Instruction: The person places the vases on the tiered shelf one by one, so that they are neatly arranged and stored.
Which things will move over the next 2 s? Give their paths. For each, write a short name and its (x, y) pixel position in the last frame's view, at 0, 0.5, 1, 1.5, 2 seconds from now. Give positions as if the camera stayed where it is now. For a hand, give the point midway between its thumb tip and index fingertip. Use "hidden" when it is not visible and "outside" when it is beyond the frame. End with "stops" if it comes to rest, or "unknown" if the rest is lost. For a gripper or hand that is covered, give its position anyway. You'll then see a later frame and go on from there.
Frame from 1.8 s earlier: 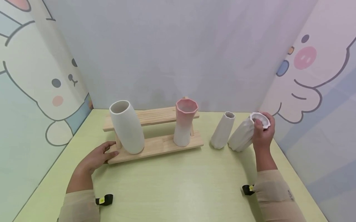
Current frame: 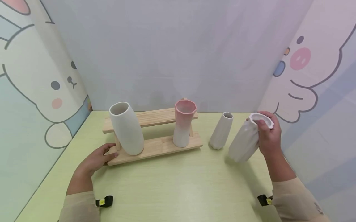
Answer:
white ribbed vase with scalloped rim: (248, 139) (247, 137) (240, 130) (221, 128) (196, 125)
right hand: (262, 117) (261, 113) (254, 101) (229, 93) (201, 90)

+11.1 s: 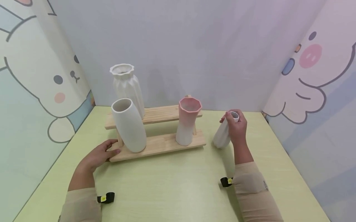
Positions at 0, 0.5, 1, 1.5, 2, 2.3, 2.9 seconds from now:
slim tapered white vase: (224, 131) (225, 132) (225, 132) (229, 124) (223, 98) (208, 86) (188, 83)
right hand: (229, 113) (230, 114) (230, 114) (236, 102) (230, 70) (215, 56) (191, 54)

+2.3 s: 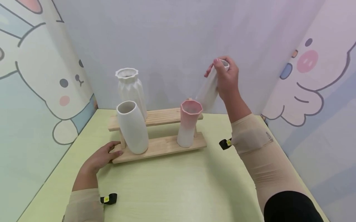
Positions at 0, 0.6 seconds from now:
slim tapered white vase: (210, 88) (192, 85)
right hand: (216, 60) (193, 59)

